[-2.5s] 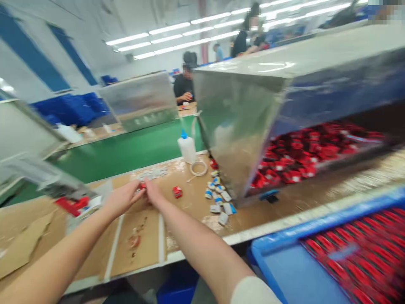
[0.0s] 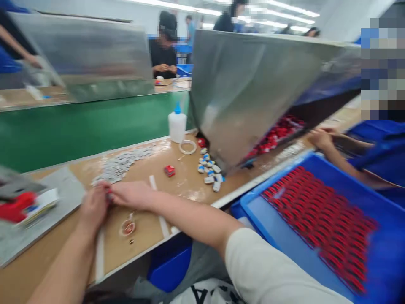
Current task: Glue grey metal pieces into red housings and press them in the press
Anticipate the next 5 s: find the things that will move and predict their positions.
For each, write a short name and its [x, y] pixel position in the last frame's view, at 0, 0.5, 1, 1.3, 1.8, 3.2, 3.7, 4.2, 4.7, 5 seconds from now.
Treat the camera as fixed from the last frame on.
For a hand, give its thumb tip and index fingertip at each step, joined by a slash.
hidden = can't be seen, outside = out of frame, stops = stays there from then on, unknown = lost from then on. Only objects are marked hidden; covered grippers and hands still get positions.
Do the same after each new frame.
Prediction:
red toy car housing: [108, 196] [108, 190] [107, 184] [110, 187] [113, 188] [122, 190] stops
thin glue applicator stick: hidden hidden hidden hidden [134, 220] [136, 220] [136, 183] [137, 184] [136, 189] [135, 219]

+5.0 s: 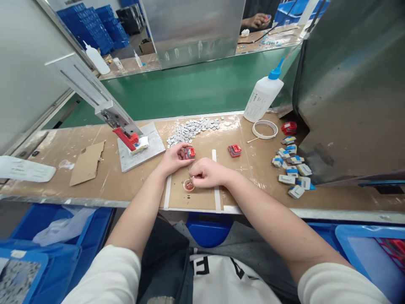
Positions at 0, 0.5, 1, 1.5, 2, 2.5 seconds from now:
thin glue applicator stick: [192, 179] [200, 151] stops
right hand: [193, 182]/[204, 179] [207, 146]/[217, 152] [202, 145]/[213, 150] [203, 146]/[213, 150] [202, 150]/[211, 153] [202, 150]/[210, 154]

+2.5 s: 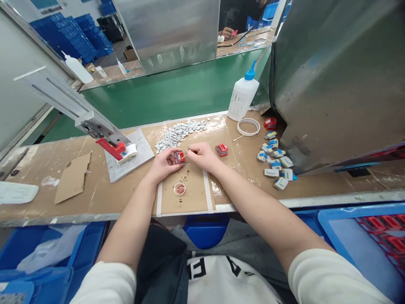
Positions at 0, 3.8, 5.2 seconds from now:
red toy car housing: [178, 157] hidden [172, 140]

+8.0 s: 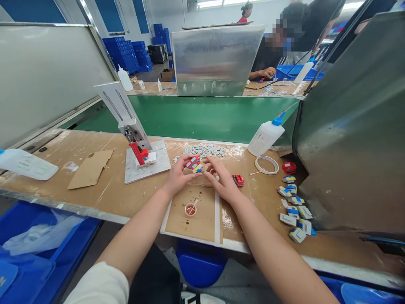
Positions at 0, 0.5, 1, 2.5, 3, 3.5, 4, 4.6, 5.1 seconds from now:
red toy car housing: [192, 161] [201, 173] [202, 173] [204, 171] [198, 164] [138, 190] [142, 190] [146, 191] [135, 183]
white, blue and yellow insert: [197, 169] [203, 183] [203, 182] [204, 180] [201, 173] [141, 195] [145, 195] [150, 194] [140, 188]
red press lever: [137, 153] [137, 153] [137, 153] [137, 153] [137, 153] [131, 149] [125, 144] [120, 101] [120, 101]
red toy car housing with insert: hidden hidden hidden hidden hidden hidden hidden [146, 151] [158, 148]
left hand: [202, 175]/[198, 156] [203, 191]/[204, 170] [202, 189]/[203, 168] [205, 181]/[207, 165] [203, 179]/[200, 160] [150, 195]/[150, 185] unknown
right hand: [206, 174]/[201, 158] [204, 188]/[199, 163] [203, 184]/[200, 162] [206, 177]/[209, 182] [214, 170]/[204, 173] unknown

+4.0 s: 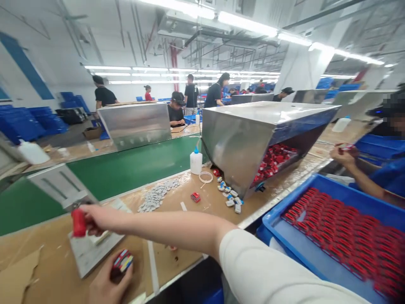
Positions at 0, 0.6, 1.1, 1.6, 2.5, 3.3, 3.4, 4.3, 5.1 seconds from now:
red toy car housing: [114, 267] [120, 263] [103, 262] [102, 226] [101, 226] [97, 225] [97, 226] [101, 227] [97, 229]
white, blue and yellow insert: [121, 269] [127, 263] [111, 264] hidden hidden hidden hidden hidden hidden
red press lever: [78, 222] [66, 179] [66, 179] [66, 179] [66, 179] [71, 201] [83, 218] [92, 222] [99, 226]
red toy car housing with insert: hidden [104, 219] [119, 209] [141, 242] [141, 242] [141, 242] [141, 242] [141, 242] [138, 251]
right hand: [65, 206]/[73, 222] [108, 211]/[107, 203] [116, 219]/[118, 212] [107, 232]/[106, 224] [107, 228]/[105, 221] [49, 220]/[47, 212] [66, 235]/[59, 232] [111, 239]/[98, 250] [144, 258]/[134, 252]

